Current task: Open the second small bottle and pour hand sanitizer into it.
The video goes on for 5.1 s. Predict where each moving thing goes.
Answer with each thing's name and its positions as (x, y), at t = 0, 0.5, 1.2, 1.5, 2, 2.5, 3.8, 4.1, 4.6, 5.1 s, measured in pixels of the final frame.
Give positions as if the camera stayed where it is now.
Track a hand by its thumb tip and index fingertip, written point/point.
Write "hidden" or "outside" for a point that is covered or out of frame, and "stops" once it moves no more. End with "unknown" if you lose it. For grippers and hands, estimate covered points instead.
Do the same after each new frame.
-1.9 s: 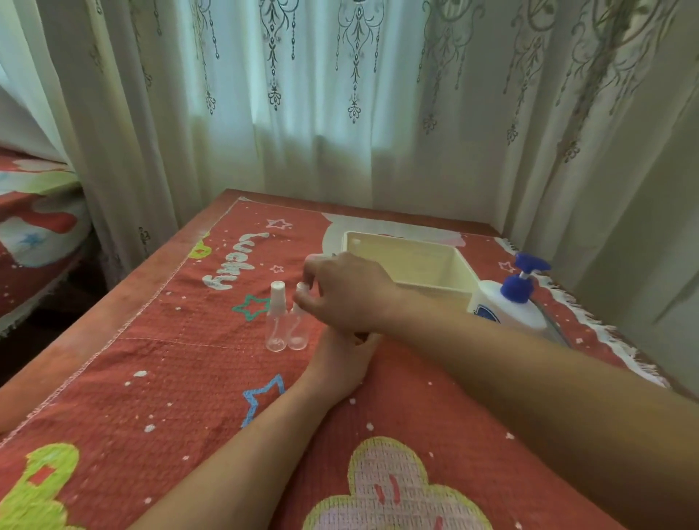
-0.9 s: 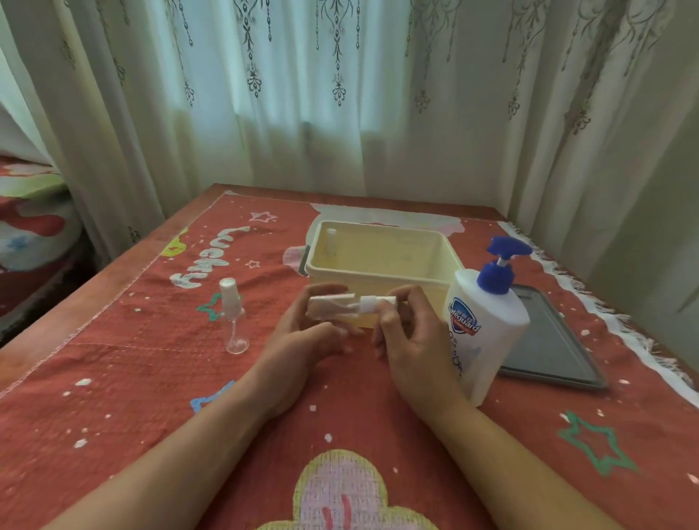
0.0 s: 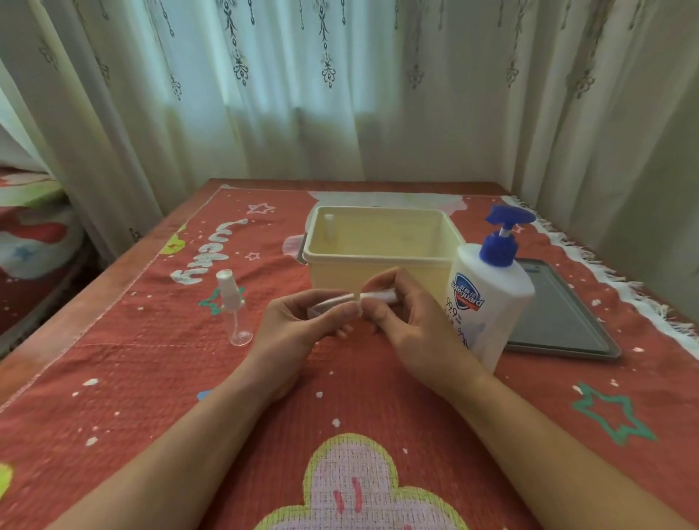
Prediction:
small clear plastic bottle: (333, 305) (330, 306) (330, 307) (329, 305) (326, 304) (299, 286) (465, 243) stops
white spray cap with tube: (377, 298) (375, 301) (378, 304) (378, 303) (378, 304) (377, 323) stops
left hand: (354, 311)/(354, 298) (353, 313)/(350, 293) (354, 316)/(351, 294) (352, 315)/(349, 293) (349, 308)/(346, 295) (322, 277)/(311, 283) (483, 247)/(468, 212) (484, 243)/(471, 214) stops
right hand: (365, 298)/(364, 291) (370, 294)/(364, 291) (371, 295)/(367, 285) (366, 301)/(371, 274) (365, 300)/(362, 290) (367, 320)/(365, 311) (493, 189)/(477, 208) (493, 193)/(485, 201) (492, 196)/(487, 196) (498, 192)/(491, 198)

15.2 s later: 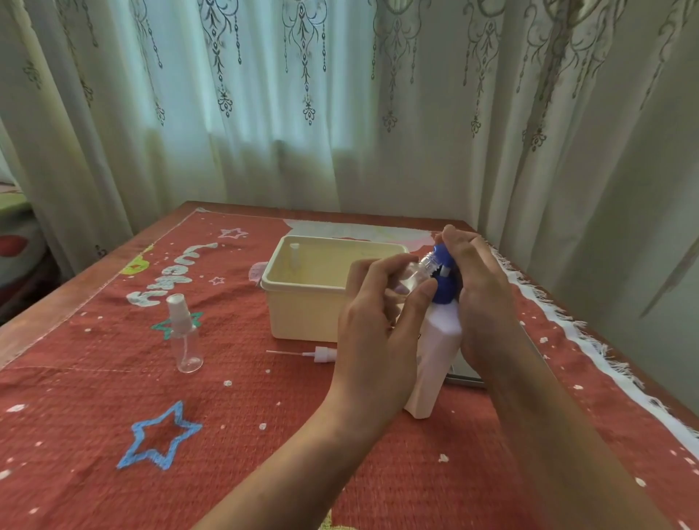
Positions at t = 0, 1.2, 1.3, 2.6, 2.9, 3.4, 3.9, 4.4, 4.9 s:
right hand: (448, 228)/(436, 237) (442, 234)/(447, 233) (439, 237)/(451, 233) (442, 231)/(438, 236) (443, 228)/(438, 236) (440, 239)/(436, 240) (436, 237)/(434, 239) (444, 228)/(431, 241) (441, 234)/(435, 240)

